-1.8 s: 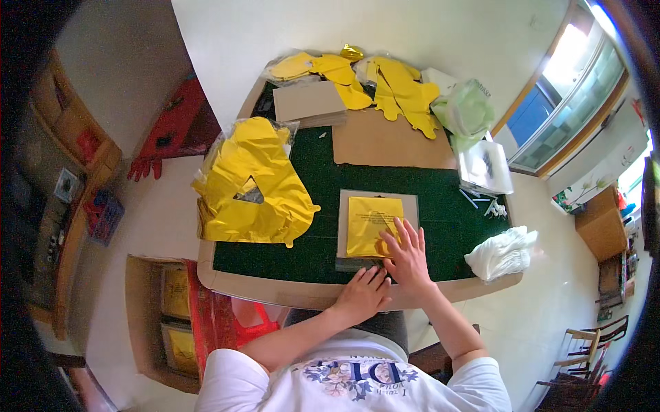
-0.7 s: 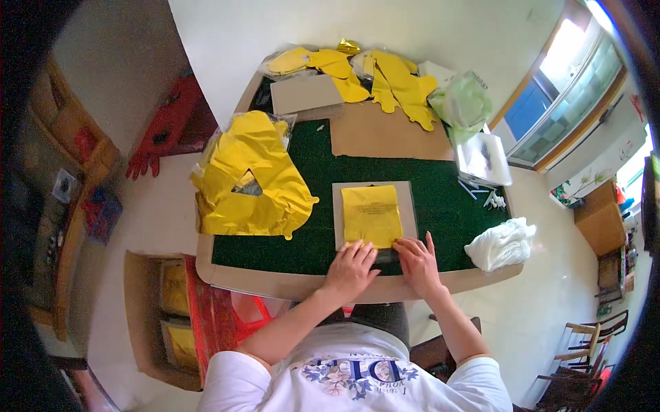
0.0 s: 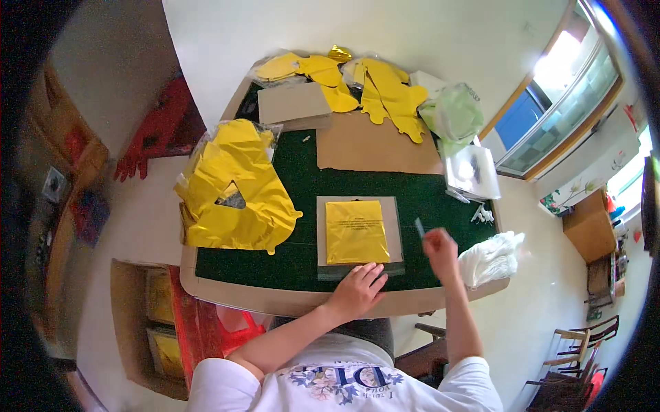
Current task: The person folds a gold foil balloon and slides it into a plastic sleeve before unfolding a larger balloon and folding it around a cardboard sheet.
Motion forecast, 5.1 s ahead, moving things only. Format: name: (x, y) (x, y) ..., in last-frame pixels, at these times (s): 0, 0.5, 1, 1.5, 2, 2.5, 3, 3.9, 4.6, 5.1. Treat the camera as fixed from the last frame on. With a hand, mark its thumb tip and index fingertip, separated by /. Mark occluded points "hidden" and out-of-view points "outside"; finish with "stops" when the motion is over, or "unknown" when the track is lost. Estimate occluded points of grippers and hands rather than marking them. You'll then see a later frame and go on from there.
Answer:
thin pale blue straw: (420, 228) (397, 262) hidden hidden hidden hidden hidden hidden hidden hidden
left hand: (381, 295)/(385, 276) (382, 297)/(384, 280) (383, 294)/(385, 278) (399, 271)/(396, 271) (395, 270)/(392, 270) (401, 272)/(398, 270) (401, 272)/(397, 271) (398, 273)/(397, 270) (127, 200)/(131, 198) (273, 245)/(270, 240)
right hand: (425, 243)/(428, 239) (402, 267)/(406, 259) (405, 268)/(414, 264) (405, 262)/(408, 261) (404, 264)/(410, 254) (404, 264)/(409, 252) (405, 264)/(411, 252) (406, 265)/(411, 253) (407, 259)/(403, 256) (409, 272)/(408, 264)

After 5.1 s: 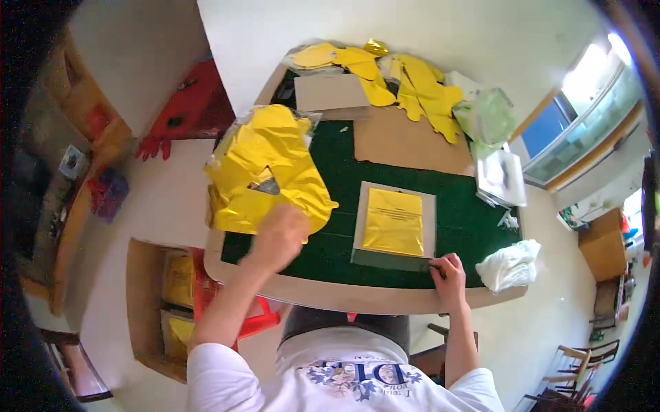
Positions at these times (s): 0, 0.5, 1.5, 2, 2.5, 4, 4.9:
clear sleeve with folded gold balloon and card: (395, 225) (398, 223) (397, 222) (399, 222) (393, 219) (190, 336) (182, 335)
left hand: (304, 236)/(302, 230) (362, 257)/(361, 250) (360, 249)/(359, 244) (353, 236)/(354, 232) (352, 208)/(345, 196) (191, 319)/(195, 300) (297, 219)/(291, 215)
right hand: (434, 271)/(435, 264) (438, 255)/(438, 255) (432, 250)/(436, 249) (436, 247)/(438, 238) (431, 237)/(432, 233) (446, 236)/(447, 227) (333, 215)/(317, 204)

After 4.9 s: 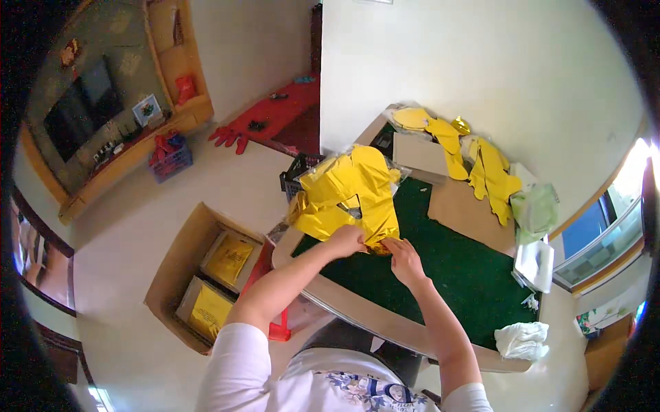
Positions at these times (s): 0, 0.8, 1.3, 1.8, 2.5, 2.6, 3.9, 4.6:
gold letter A foil balloon: (354, 201) (393, 156) (501, 143) (517, 181) (451, 260) (450, 261) (458, 269) (458, 269)
left hand: (363, 248)/(359, 243) (368, 248)/(369, 223) (377, 249)/(376, 224) (374, 248)/(373, 222) (421, 275)/(429, 249) (426, 277)/(434, 252) (439, 277)/(443, 256) (483, 236)/(490, 223)
right hand: (395, 254)/(385, 241) (434, 114)/(433, 106) (573, 81)/(572, 80) (540, 158)/(540, 150) (463, 292)/(468, 277) (469, 282)/(474, 268) (501, 232)/(502, 231) (497, 219)/(498, 224)

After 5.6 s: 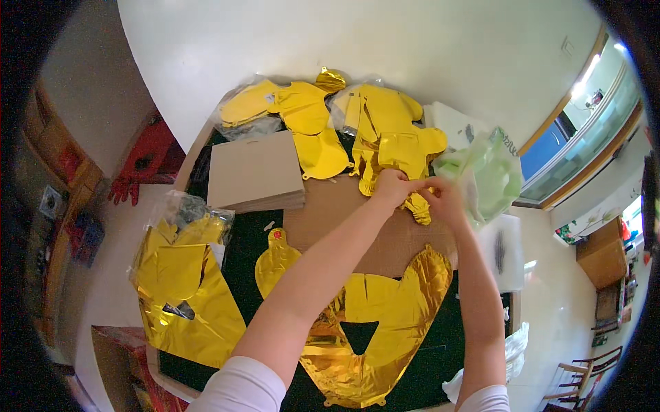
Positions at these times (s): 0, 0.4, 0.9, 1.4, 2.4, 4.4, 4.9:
long gold foil balloon: (400, 149) (406, 139) (409, 142) (456, 110) (380, 308) (365, 298) (364, 307)
left hand: (421, 181)/(408, 192) (411, 165)/(413, 180) (426, 191)/(416, 185) (403, 222)/(403, 200) (310, 346)/(312, 321) (348, 386)/(360, 371) (340, 399)/(351, 392)
right hand: (421, 193)/(422, 185) (433, 173)/(434, 169) (447, 158)/(447, 149) (471, 171)/(476, 145) (399, 376)/(392, 354) (417, 330)/(424, 312) (416, 329)/(424, 312)

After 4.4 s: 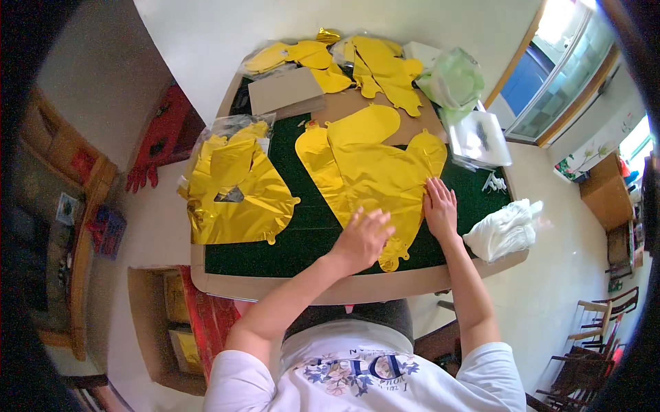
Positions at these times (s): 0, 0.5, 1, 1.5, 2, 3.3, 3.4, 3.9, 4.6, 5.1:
left hand: (379, 246)/(387, 228) (376, 261)/(383, 250) (334, 196)/(328, 176) (332, 196)/(323, 173) (332, 195)/(323, 175) (373, 234)/(378, 209) (373, 234)/(377, 209) (375, 237)/(380, 211) (348, 210)/(341, 186) (346, 208)/(340, 184)

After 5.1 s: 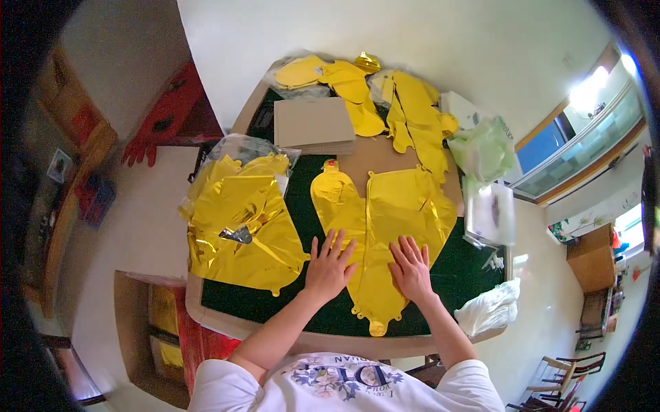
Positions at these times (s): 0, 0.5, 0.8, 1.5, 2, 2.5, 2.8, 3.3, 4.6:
rounded gold foil balloon: (356, 99) (356, 99) (356, 99) (351, 91) (353, 92) (357, 88) (339, 85) (356, 87) (420, 49)
left hand: (354, 266)/(353, 242) (359, 183)/(365, 165) (364, 148)/(362, 143) (371, 126)/(369, 128) (367, 134)/(365, 133) (372, 125)/(374, 120) (360, 124)/(361, 115) (363, 139)/(363, 137) (351, 44)/(339, 29)
right hand: (392, 266)/(394, 246) (397, 193)/(395, 171) (378, 155)/(373, 136) (379, 133)/(380, 131) (380, 129)/(381, 130) (388, 105)/(390, 104) (383, 94)/(384, 91) (391, 106)/(390, 94) outside

